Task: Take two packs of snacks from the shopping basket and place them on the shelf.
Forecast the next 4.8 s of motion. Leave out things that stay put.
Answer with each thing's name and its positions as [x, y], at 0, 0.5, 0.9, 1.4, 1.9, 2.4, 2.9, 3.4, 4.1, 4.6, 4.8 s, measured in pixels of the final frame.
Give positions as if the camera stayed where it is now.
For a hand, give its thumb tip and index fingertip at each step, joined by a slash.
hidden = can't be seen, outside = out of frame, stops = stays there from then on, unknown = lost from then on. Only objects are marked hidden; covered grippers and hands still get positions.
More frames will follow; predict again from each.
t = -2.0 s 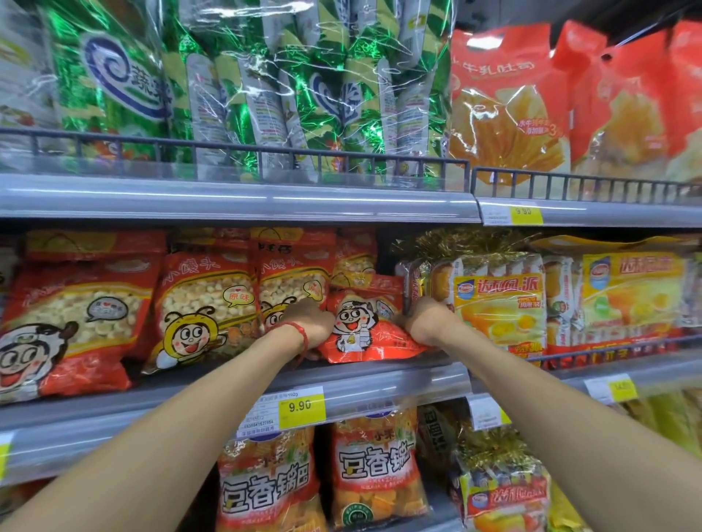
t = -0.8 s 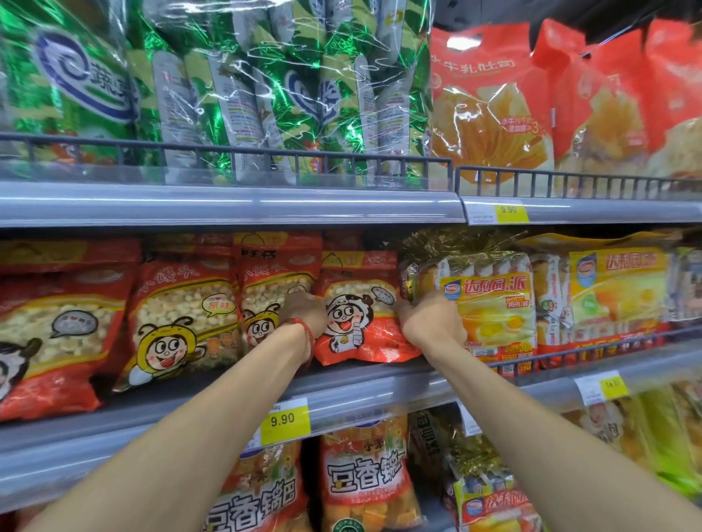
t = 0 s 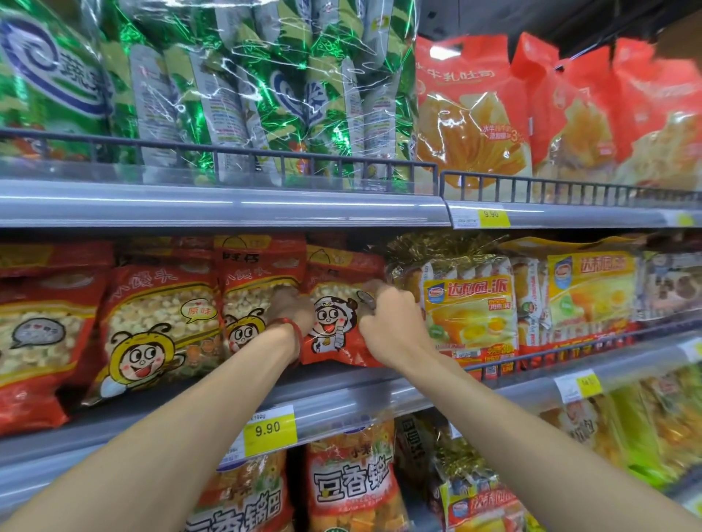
red snack bag with cartoon cow: [342, 307] [339, 299] [338, 296] [337, 293] [337, 292] [337, 292] [337, 289] stops
left hand: [298, 301]/[300, 294] [303, 303]/[314, 284] [320, 309]/[326, 292] [327, 331]/[319, 284] [328, 326]/[322, 283] [277, 352]/[272, 293] [283, 337]/[276, 280] [284, 334]/[276, 276] [295, 332]/[283, 277] [297, 334]/[287, 276] [246, 326]/[234, 282]
right hand: [369, 312]/[365, 293] [325, 332]/[350, 287] [332, 327]/[346, 284] [339, 335]/[342, 279] [344, 334]/[343, 277] [315, 337]/[318, 284] [312, 340]/[316, 284] [310, 338]/[314, 288] [313, 333]/[311, 294] [317, 316]/[318, 294] [302, 318]/[307, 296]

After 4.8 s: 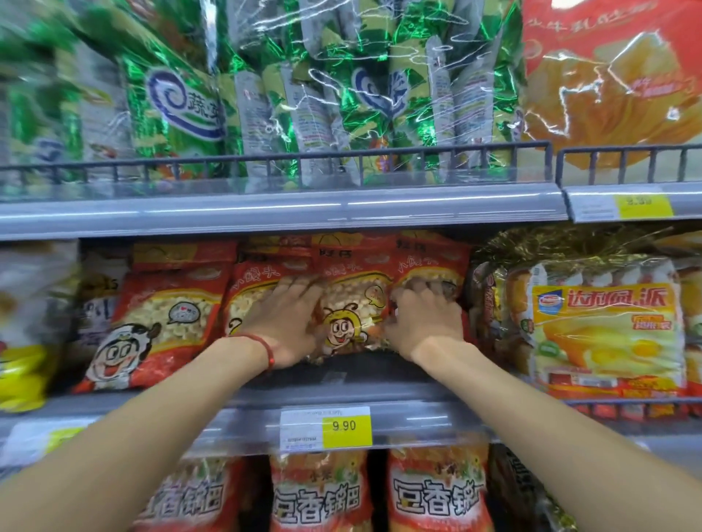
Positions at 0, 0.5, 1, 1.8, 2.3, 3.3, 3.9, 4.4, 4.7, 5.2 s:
left hand: [332, 322]/[324, 279] [280, 349]/[282, 286] [277, 355]/[279, 285] [189, 370]/[190, 300] [190, 368]/[193, 291] [153, 522]/[160, 511] outside/[194, 466] outside/[199, 467] outside/[197, 475] outside/[251, 483]
right hand: [387, 318]/[394, 295] [325, 331]/[333, 295] [309, 334]/[313, 305] [228, 352]/[230, 302] [222, 354]/[228, 303] outside outside/[292, 482] outside/[295, 490] outside/[295, 499] outside/[420, 498]

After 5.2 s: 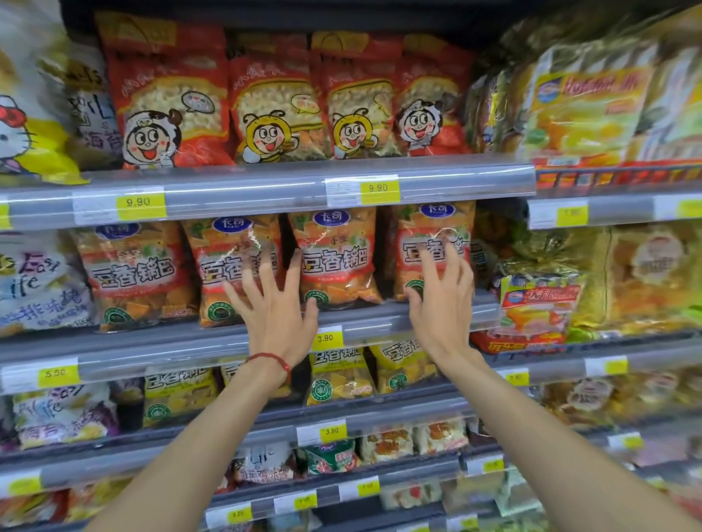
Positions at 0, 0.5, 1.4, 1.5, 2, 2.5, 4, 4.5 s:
left hand: [310, 298]/[295, 251] [318, 296]/[289, 255] [212, 305]/[200, 273] [179, 311]/[157, 276] [170, 304]/[121, 262] [143, 307]/[105, 256] [200, 390]/[161, 356] [196, 391]/[165, 360]
right hand: [414, 290]/[424, 255] [406, 290]/[425, 260] [301, 318]/[292, 302] [264, 321]/[256, 302] [208, 324]/[217, 281] [205, 329]/[219, 283] [242, 393]/[270, 349] [238, 390]/[275, 358]

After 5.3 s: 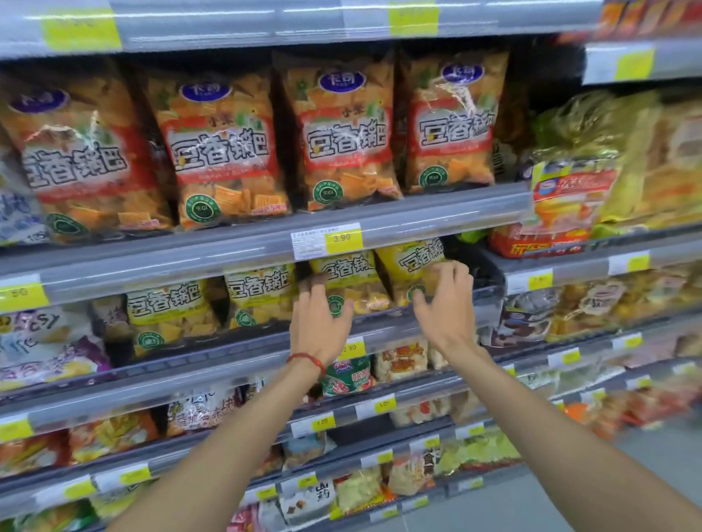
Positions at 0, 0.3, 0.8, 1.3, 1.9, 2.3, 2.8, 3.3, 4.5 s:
left hand: [351, 296]/[330, 298] [381, 276]/[318, 258] [365, 278]/[344, 318] [379, 287]/[318, 260] [364, 283]/[304, 250] [363, 295]/[315, 264] [273, 352]/[268, 326] outside outside
right hand: [418, 292]/[430, 274] [417, 291]/[452, 254] [414, 281]/[448, 242] [404, 281]/[442, 249] [398, 276]/[443, 251] [401, 288]/[449, 255] [306, 341]/[331, 308] [58, 408]/[92, 375] [1, 364]/[82, 326]

